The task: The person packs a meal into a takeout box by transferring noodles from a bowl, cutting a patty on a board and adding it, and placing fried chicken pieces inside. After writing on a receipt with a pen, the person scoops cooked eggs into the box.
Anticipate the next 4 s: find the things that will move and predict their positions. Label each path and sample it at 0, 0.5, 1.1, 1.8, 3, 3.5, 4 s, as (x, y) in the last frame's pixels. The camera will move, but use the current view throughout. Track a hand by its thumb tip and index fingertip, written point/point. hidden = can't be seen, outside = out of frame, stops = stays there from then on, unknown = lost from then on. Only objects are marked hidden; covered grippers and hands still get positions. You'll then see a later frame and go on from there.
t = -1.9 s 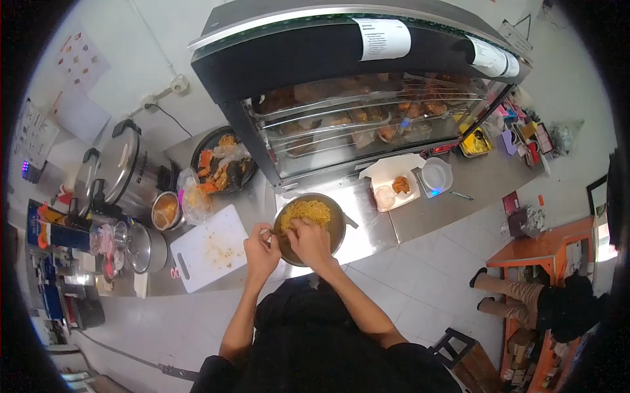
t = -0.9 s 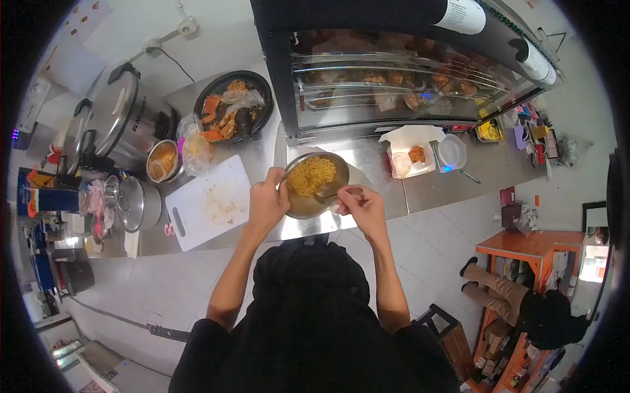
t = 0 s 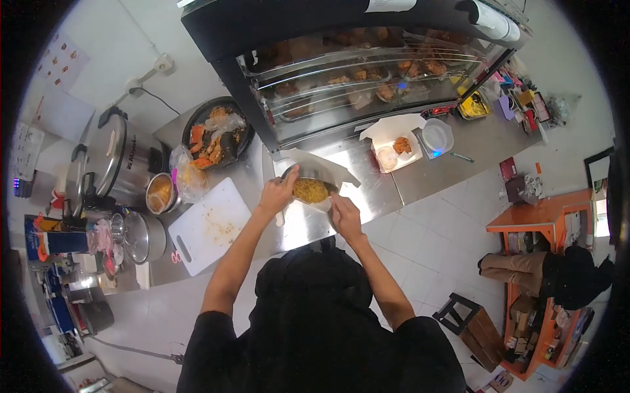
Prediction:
steel mixing bowl: (311, 183) (305, 172) (293, 156) (296, 151) (308, 154) stops
metal spoon: (330, 195) (318, 186) (314, 189) (316, 179) (303, 173) (337, 171) (327, 177)
yellow noodles: (310, 191) (303, 184) (298, 183) (297, 183) (308, 184) stops
left hand: (289, 182)/(294, 169) (281, 176)/(284, 155) (268, 162)/(269, 162) (267, 161)/(266, 154) (281, 171)/(277, 167) (278, 176)/(275, 169) (279, 171)/(278, 170)
right hand: (331, 200)/(330, 193) (321, 201)/(318, 193) (321, 197)/(320, 188) (320, 183)/(317, 177) (315, 188)/(310, 187) (340, 175)/(338, 169) (346, 187)/(340, 179)

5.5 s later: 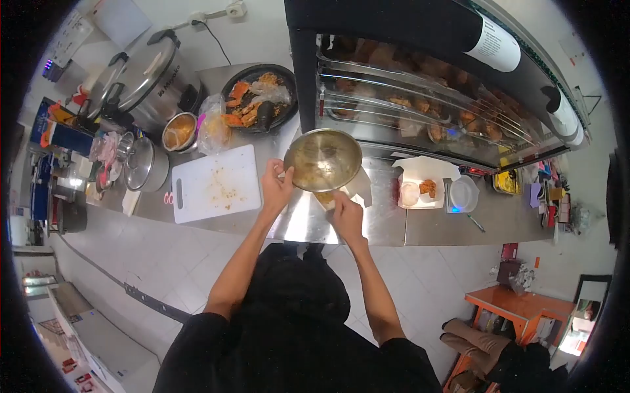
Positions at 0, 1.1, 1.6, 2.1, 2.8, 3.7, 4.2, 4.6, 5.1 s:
steel mixing bowl: (323, 160) (324, 162) (309, 158) (301, 160) (195, 195) (112, 201) (113, 195) stops
metal spoon: (332, 184) (313, 181) (312, 180) (282, 181) (327, 187) (324, 191) (328, 192) (312, 184) (324, 189)
yellow noodles: (324, 197) (324, 197) (324, 197) (324, 197) (324, 197) (324, 197) (324, 197) (324, 197) (327, 179)
paper takeout box: (346, 193) (346, 193) (346, 193) (346, 193) (346, 193) (346, 193) (346, 193) (346, 193) (322, 176)
left hand: (290, 166)/(284, 163) (296, 177)/(288, 176) (283, 178)/(275, 176) (274, 179)/(266, 178) (184, 219)/(176, 220) (115, 213)/(116, 218) (117, 213)/(121, 213) (209, 191)/(210, 189) (304, 169)/(306, 167)
right hand: (334, 195)/(332, 196) (320, 190)/(318, 188) (322, 195)/(316, 199) (295, 192)/(290, 197) (335, 211)/(335, 204) (324, 202)/(333, 204) (330, 200)/(335, 203) (313, 184)/(317, 183) (330, 201)/(330, 198)

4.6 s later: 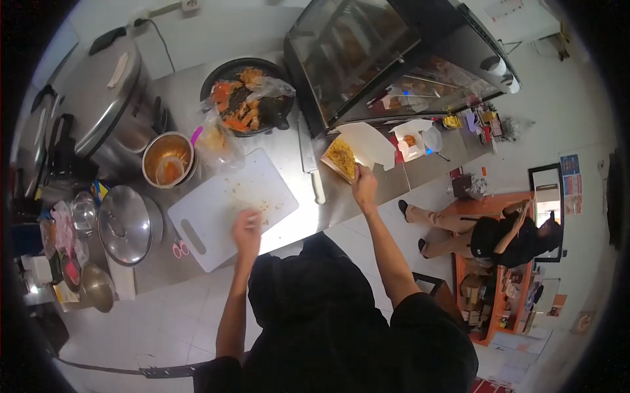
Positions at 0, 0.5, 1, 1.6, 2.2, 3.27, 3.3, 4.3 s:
metal spoon: (354, 165) (358, 167) (372, 165) (369, 172) (381, 184) (363, 181) (363, 181) (380, 170)
yellow noodles: (341, 157) (341, 159) (354, 168) (360, 171) stops
paper takeout box: (352, 154) (349, 158) (357, 164) (362, 166) stops
left hand: (256, 213)/(253, 210) (327, 155)/(326, 153) (342, 171)/(336, 160) (345, 168)/(336, 161) (346, 173)/(341, 161) (335, 182)/(328, 174) (337, 181)/(330, 174) (280, 215)/(283, 219)
right hand: (358, 164)/(357, 163) (366, 175)/(365, 173) (378, 171)/(375, 168) (379, 177)/(377, 174) (383, 189)/(381, 192) (368, 194)/(369, 195) (367, 194)/(368, 196) (387, 186)/(385, 184)

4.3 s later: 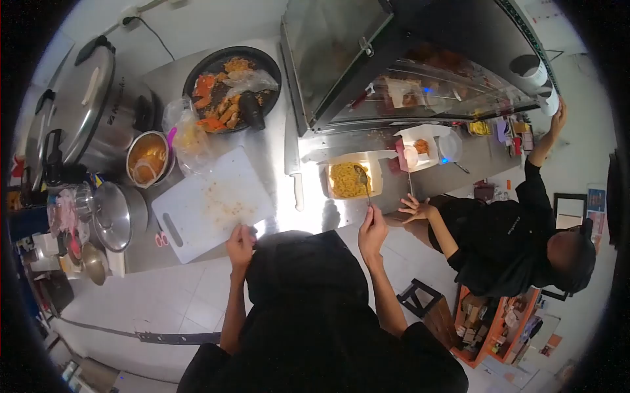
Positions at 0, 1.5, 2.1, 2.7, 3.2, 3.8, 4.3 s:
metal spoon: (365, 186) (349, 211) (341, 223) (141, 248) (125, 257) (111, 285) hidden
left hand: (245, 224)/(251, 227) (250, 296)/(250, 301) (224, 292)/(222, 295) (202, 307)/(201, 307) (146, 286)/(149, 282) (100, 290)/(104, 285) (107, 296)/(110, 289)
right hand: (370, 207)/(369, 203) (356, 224)/(345, 222) (341, 239)/(332, 234) (158, 251)/(157, 251) (136, 266)/(138, 265) (121, 287)/(119, 286) (146, 283)/(154, 285)

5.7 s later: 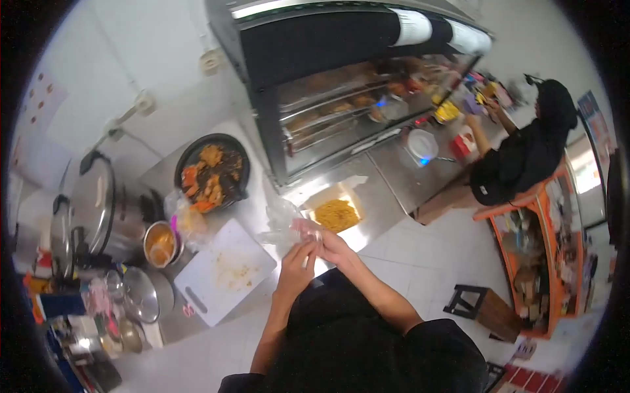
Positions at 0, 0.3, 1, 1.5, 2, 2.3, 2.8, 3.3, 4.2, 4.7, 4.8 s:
round brown patty: hidden hidden hidden hidden hidden hidden hidden (414, 140) (239, 264) (328, 211) (362, 196)
left hand: (311, 247)/(311, 240) (331, 255)/(331, 248) (369, 195)/(368, 192) (390, 186)/(386, 181) (328, 216)/(319, 215) (320, 239)/(310, 237) (305, 265)/(296, 265) (296, 299)/(289, 299) (230, 326)/(228, 325) (237, 300)/(234, 299) (238, 295)/(235, 294)
right hand: (310, 221)/(296, 219) (318, 244)/(309, 236) (362, 158)/(335, 164) (448, 90)/(456, 91) (432, 98)/(429, 97) (402, 102)/(405, 98) (401, 93)/(400, 89) (423, 145)/(420, 142) (246, 259)/(238, 252) (330, 204)/(324, 197) (365, 186)/(359, 183)

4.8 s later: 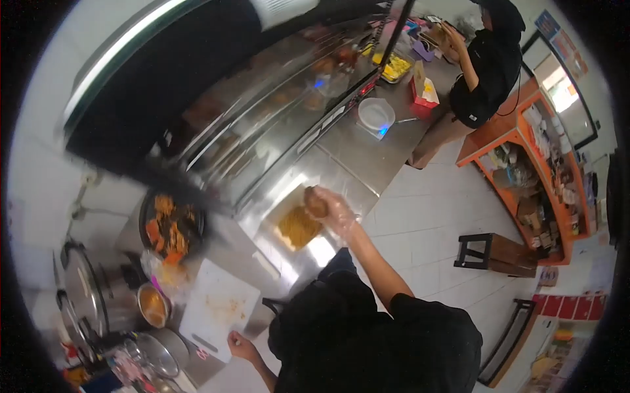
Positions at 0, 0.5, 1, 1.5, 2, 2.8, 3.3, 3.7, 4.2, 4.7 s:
round brown patty: (316, 202) (346, 73) (353, 77) (359, 81) (366, 85) (238, 224) (226, 290) (222, 292) (220, 298) (224, 304)
left hand: (236, 330)/(234, 330) (262, 306)/(262, 308) (274, 317)/(273, 319) (283, 304)/(282, 306) (284, 305)/(283, 307) (243, 329)/(242, 327) (227, 346)/(226, 345) (229, 352)/(228, 352) stops
right hand: (315, 192)/(309, 188) (358, 66)/(352, 68) (331, 77)/(328, 71) (322, 85)/(319, 78) (374, 83)/(370, 83) (250, 219)/(245, 207) (230, 284)/(229, 280) (224, 294)/(214, 287) (212, 291)/(212, 285) (229, 301)/(222, 301)

